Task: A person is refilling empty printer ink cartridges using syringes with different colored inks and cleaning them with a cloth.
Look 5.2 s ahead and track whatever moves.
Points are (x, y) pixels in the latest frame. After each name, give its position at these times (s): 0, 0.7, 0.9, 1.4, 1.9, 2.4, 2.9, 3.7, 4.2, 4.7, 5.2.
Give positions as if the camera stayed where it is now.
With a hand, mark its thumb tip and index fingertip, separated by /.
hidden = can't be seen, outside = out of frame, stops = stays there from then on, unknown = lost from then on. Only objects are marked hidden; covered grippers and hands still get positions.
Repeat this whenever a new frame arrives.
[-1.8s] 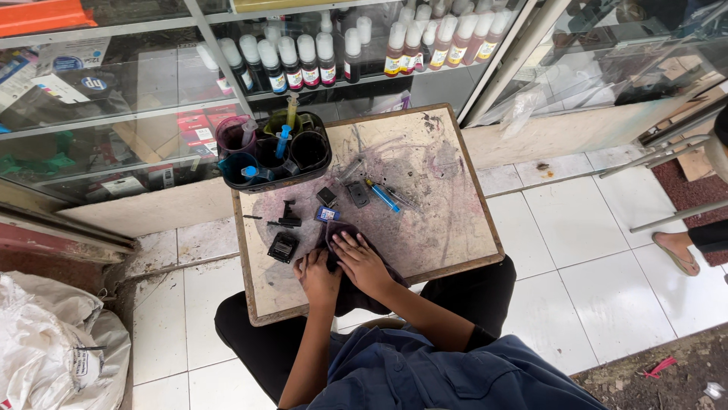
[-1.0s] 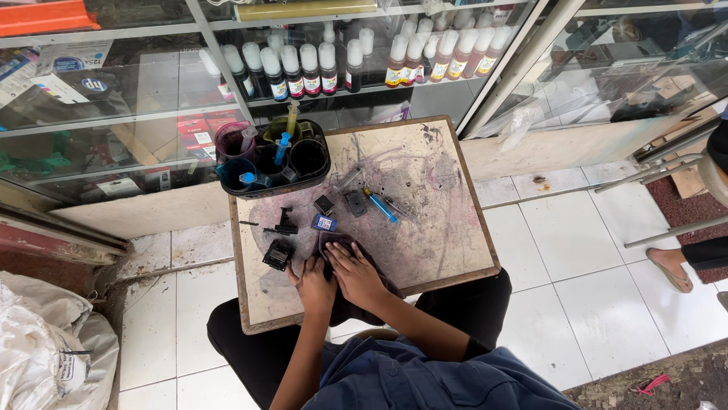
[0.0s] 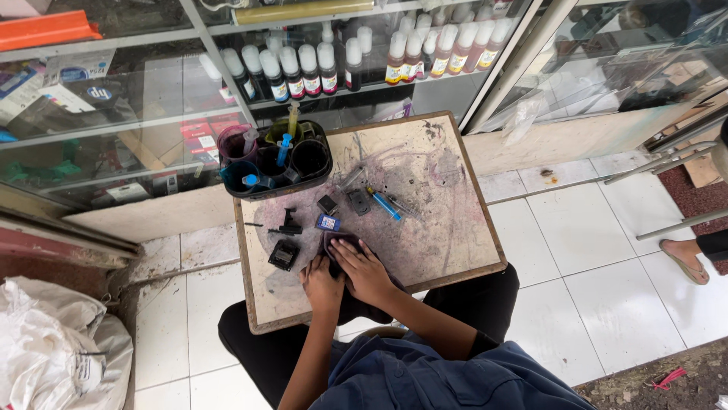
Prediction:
black ink cartridge: (334, 266) (333, 267) (333, 266) (333, 266) (333, 264) (333, 257) (331, 253) (331, 253) (329, 250) (380, 238) (406, 236)
left hand: (343, 274)/(332, 263) (343, 272)/(334, 265) (339, 272)/(332, 265) (343, 275)/(333, 264) (344, 274)/(333, 260) (349, 270)/(333, 256) (343, 262)/(330, 256) (338, 255)/(327, 257) (344, 252)/(327, 248) (382, 260)/(377, 242) (412, 251)/(406, 231)
right hand: (348, 280)/(330, 253) (351, 271)/(337, 260) (339, 265)/(326, 250) (347, 279)/(334, 261) (350, 276)/(334, 260) (360, 277)/(347, 265) (378, 248)/(379, 237) (353, 276)/(344, 259) (345, 282)/(336, 261) (385, 232)/(377, 221) (381, 235)/(371, 228)

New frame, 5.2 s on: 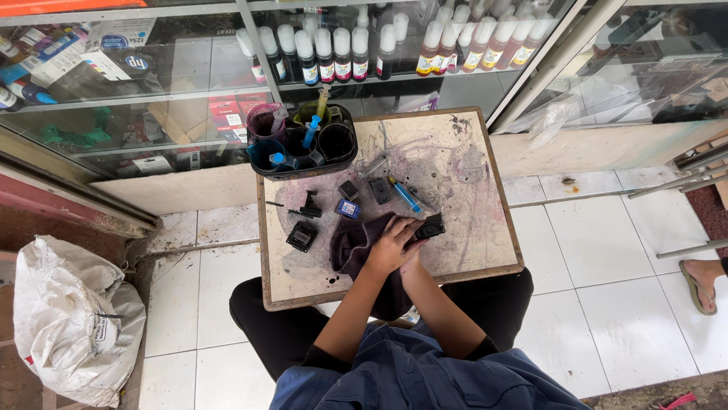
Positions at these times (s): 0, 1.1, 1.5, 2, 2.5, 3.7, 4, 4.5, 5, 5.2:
dark purple cloth: (366, 257) (384, 271) (384, 270) (381, 263) (377, 268) (373, 269) (373, 270) (379, 265) (377, 271) (377, 263)
black ink cartridge: (429, 228) (372, 215) (364, 222) (363, 233) (355, 246) (361, 251) (368, 253) (365, 246) (369, 244) hidden
left hand: (433, 243)/(429, 222) (378, 227)/(365, 217) (373, 234)/(358, 224) (364, 236)/(362, 242) (368, 256)/(355, 248) (371, 265)/(362, 248) (376, 268)/(368, 250) (369, 261)/(375, 247) (377, 265)/(364, 236) (369, 263)/(350, 233)
right hand: (401, 226)/(391, 219) (395, 225)/(388, 227) (403, 229)/(405, 228) (406, 225)/(405, 220) (376, 240)/(373, 226) (376, 244)/(371, 235) (377, 244)/(376, 236) (404, 227)/(392, 223) (383, 229)/(377, 219) (384, 220)/(380, 209)

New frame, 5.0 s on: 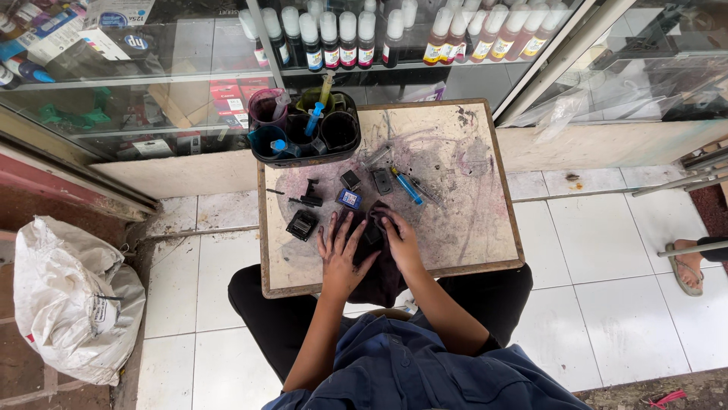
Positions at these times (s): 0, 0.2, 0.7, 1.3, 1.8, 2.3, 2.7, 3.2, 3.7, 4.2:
left hand: (378, 256)/(366, 227) (371, 255)/(353, 224) (325, 243)/(318, 218) (366, 255)/(360, 214) (325, 238)/(329, 207) (304, 235)/(318, 202) (293, 223)/(315, 187) (301, 230)/(323, 196) (310, 223)/(333, 195) (300, 234)/(335, 197)
right hand: (385, 220)/(379, 210) (387, 211)/(383, 199) (387, 222)/(389, 214) (368, 212)/(377, 216) (369, 224)/(365, 210) (398, 218)/(394, 211) (360, 265)/(354, 254) (362, 257)/(348, 250) (406, 235)/(392, 233) (375, 268)/(354, 259)

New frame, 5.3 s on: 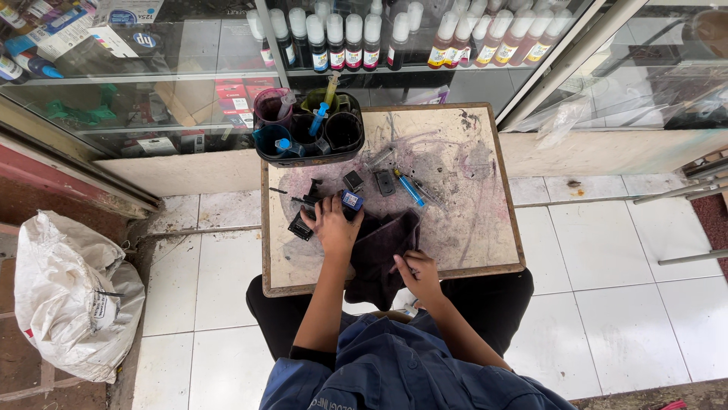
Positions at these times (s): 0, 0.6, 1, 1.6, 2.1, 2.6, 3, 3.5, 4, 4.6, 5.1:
ink cartridge with blue label: (350, 202) (349, 210) (341, 226) (341, 225) (348, 206) stops
dark grey ink cartridge: (384, 182) (384, 182) (384, 182) (384, 182) (385, 184) (374, 215) (365, 226) (360, 233) (364, 233) (367, 237) (367, 242)
clear syringe with black ink: (425, 191) (425, 191) (425, 191) (439, 195) (390, 182) (395, 210) (392, 228) (423, 237) (418, 240) (411, 242) (411, 245)
left hand: (367, 213)/(339, 197) (364, 227)/(342, 200) (356, 236)/(344, 218) (353, 236)/(330, 219) (360, 218)/(338, 191) (385, 248)/(362, 206) (380, 251)/(358, 218) (375, 256)/(351, 221) (373, 255)/(359, 221) (374, 257)/(366, 224) (377, 263)/(369, 227)
right hand: (396, 261)/(398, 281) (389, 264)/(401, 285) (399, 246)/(404, 261) (437, 203)/(446, 197) (374, 200)/(394, 184) (368, 235)/(392, 214) (372, 244)/(384, 227) (419, 241)/(422, 238) (415, 243)/(418, 239) (408, 249)/(412, 243) (408, 248)/(413, 247)

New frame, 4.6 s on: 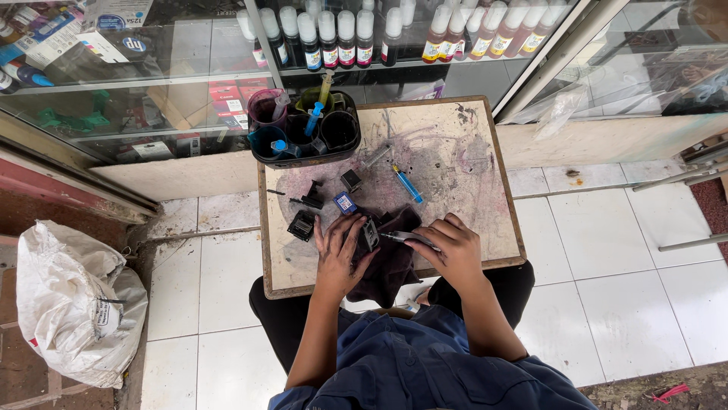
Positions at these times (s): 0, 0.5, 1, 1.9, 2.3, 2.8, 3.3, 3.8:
dark grey ink cartridge: (367, 235) (368, 240) (357, 245) (349, 232) (348, 221) (328, 207) (320, 202) (317, 199)
clear syringe with black ink: (412, 239) (413, 242) (410, 253) (383, 260) (378, 254) (367, 243) (362, 248) (357, 252)
left hand: (376, 255)/(367, 222) (378, 261)/(369, 225) (376, 274)/(348, 227) (333, 238)/(343, 218) (330, 231)/(357, 219) (308, 226)/(347, 224) (299, 223)/(344, 227) (299, 217)/(337, 224)
right hand: (410, 246)/(413, 240) (410, 245)/(414, 244) (408, 263)/(406, 261) (388, 272)/(381, 267) (379, 268)/(375, 259) (382, 268)/(384, 254) (372, 275)/(377, 267) (372, 286)/(368, 275)

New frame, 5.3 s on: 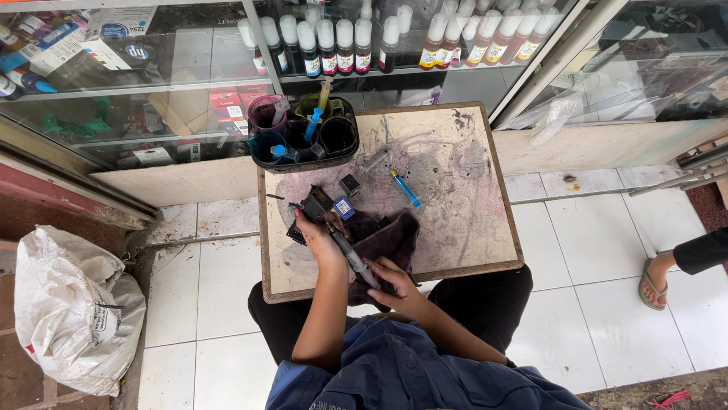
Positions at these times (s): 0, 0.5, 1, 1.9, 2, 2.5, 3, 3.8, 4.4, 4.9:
dark grey ink cartridge: (316, 204) (333, 204) (320, 220) (344, 230) (344, 231) (343, 230) (330, 228) (335, 227) (341, 230) (343, 231)
clear syringe with black ink: (354, 257) (365, 257) (400, 186) (365, 140) (363, 139) (361, 141) (382, 166) (391, 248) (390, 252) (384, 257)
left hand: (297, 220)/(337, 227) (321, 216)/(350, 215) (309, 230)/(333, 224) (339, 240)/(346, 228) (338, 241)/(349, 229) (335, 240)/(353, 233) (321, 238)/(333, 231) (323, 239)/(343, 233) (328, 241)/(348, 236) (331, 242)/(354, 237)
right hand: (370, 296)/(367, 264) (390, 319)/(372, 267) (441, 230)/(416, 195) (374, 131)/(362, 131) (371, 130)/(362, 130) (363, 131)/(362, 131) (404, 180)/(391, 170) (408, 262)/(399, 250) (406, 266)/(397, 255) (396, 271)/(387, 259)

